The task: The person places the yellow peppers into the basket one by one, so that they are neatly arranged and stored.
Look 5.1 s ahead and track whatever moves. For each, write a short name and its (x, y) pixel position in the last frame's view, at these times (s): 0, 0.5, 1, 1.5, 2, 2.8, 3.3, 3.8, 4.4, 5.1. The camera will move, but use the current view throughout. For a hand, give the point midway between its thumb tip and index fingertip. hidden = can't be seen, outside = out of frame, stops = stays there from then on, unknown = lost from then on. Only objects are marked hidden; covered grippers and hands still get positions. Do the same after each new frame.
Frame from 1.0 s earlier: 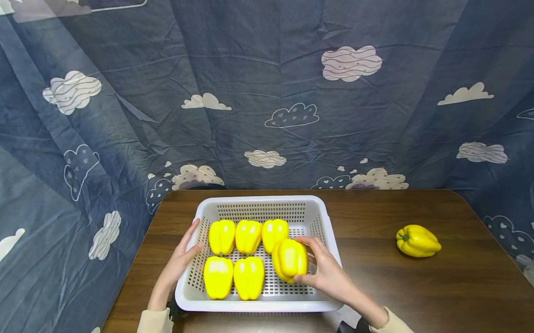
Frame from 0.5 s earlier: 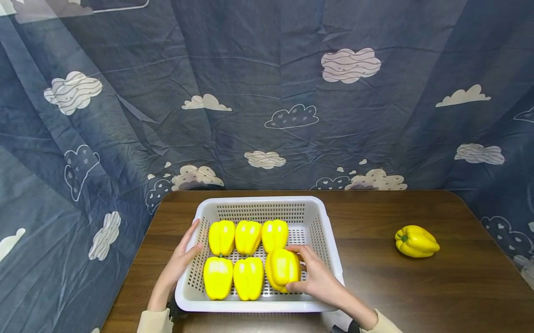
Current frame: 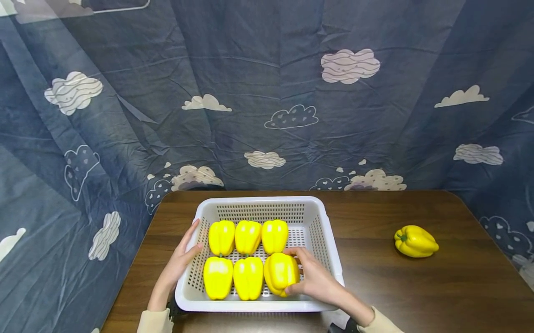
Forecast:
yellow bell pepper: (416, 241) (416, 241) (416, 241) (416, 241) (416, 241) (416, 241) (414, 241) (414, 240) (401, 240) (388, 236)
right hand: (291, 269) (290, 273) (291, 269) (313, 251) (345, 235) (400, 228) (418, 230) (423, 235) (408, 234) (398, 234)

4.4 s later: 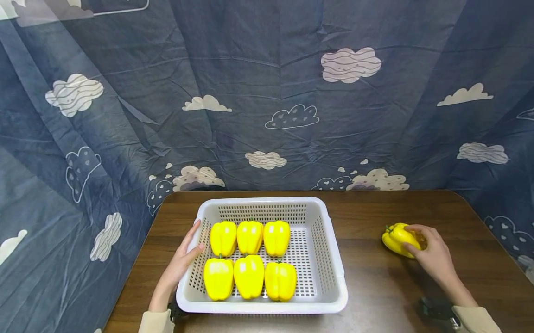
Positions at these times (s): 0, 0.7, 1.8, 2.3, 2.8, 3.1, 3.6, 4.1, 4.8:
yellow bell pepper: (403, 240) (390, 237) (373, 231) (357, 231) (337, 232) (323, 236) (311, 243) (305, 248) (304, 252)
right hand: (411, 235) (401, 234) (380, 226) (366, 224) (347, 225) (334, 229) (318, 237) (313, 244) (308, 248)

